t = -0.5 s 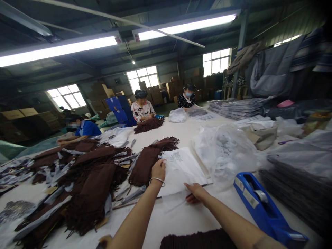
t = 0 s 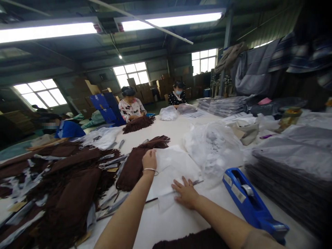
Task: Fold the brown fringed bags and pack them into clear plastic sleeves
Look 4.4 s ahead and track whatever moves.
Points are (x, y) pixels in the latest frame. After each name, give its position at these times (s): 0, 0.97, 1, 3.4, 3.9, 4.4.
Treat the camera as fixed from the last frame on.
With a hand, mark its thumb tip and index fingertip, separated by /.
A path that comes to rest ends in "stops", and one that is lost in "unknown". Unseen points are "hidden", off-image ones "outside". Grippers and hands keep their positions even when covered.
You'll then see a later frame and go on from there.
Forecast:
folded brown fringed bag: (189, 242) (189, 242) (189, 242) outside outside outside
clear plastic sleeve: (175, 173) (185, 199) (186, 199) outside outside outside
left hand: (154, 150)/(156, 151) (181, 195)/(180, 183) (181, 196)/(180, 185) outside outside outside
right hand: (175, 199)/(171, 185) (191, 189)/(182, 180) (194, 187)/(185, 180) outside outside outside

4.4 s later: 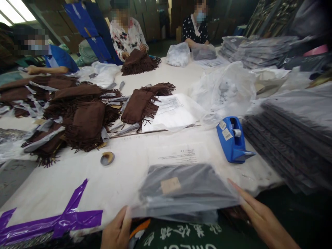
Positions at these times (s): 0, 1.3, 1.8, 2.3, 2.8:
folded brown fringed bag: (184, 187) (174, 163) (174, 162) (171, 159) (174, 163)
clear plastic sleeve: (183, 181) (174, 168) (174, 169) (172, 170) (175, 172)
left hand: (132, 205)/(136, 205) (201, 208)/(201, 206) (210, 184)/(212, 180) (210, 176)/(207, 173) (209, 206)/(214, 197)
right hand: (239, 195)/(230, 180) (214, 197)/(212, 181) (220, 195)/(218, 193) (219, 200)/(218, 200) (224, 194)/(218, 183)

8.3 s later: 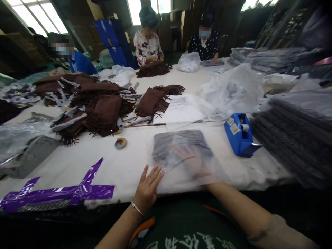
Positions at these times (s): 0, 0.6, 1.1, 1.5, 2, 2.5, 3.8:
folded brown fringed bag: hidden (181, 147) (181, 147) (182, 160) stops
strip of clear tape: hidden hidden hidden hidden hidden (260, 144) (223, 166)
left hand: (151, 186)/(164, 174) (149, 189)/(166, 174) (151, 182)/(158, 173) (148, 167)/(146, 171) (175, 159)/(174, 159) (175, 158)/(172, 159) (173, 159)/(171, 160)

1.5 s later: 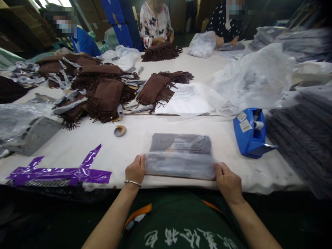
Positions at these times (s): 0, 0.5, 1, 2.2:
strip of clear tape: hidden hidden (272, 144) (224, 164)
left hand: (144, 158)/(143, 161) (172, 153)/(171, 152) (172, 151)/(169, 152) (170, 152)/(168, 153)
right hand: (215, 166)/(215, 169) (213, 163)/(214, 169) (286, 141)/(274, 141) (234, 153)/(246, 136)

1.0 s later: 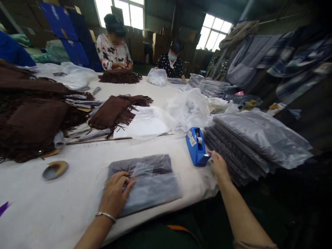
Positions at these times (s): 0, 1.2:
strip of clear tape: (209, 155) (182, 182)
right hand: (214, 152)/(209, 152) (186, 170)/(192, 153)

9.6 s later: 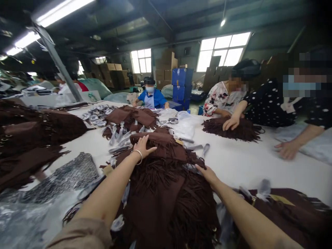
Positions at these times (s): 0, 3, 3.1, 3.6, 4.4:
pile of brown fringed bags: (163, 176) (170, 198) (164, 194) stops
left hand: (155, 148)/(147, 136) (209, 226)/(211, 200) (209, 230)/(213, 206) unknown

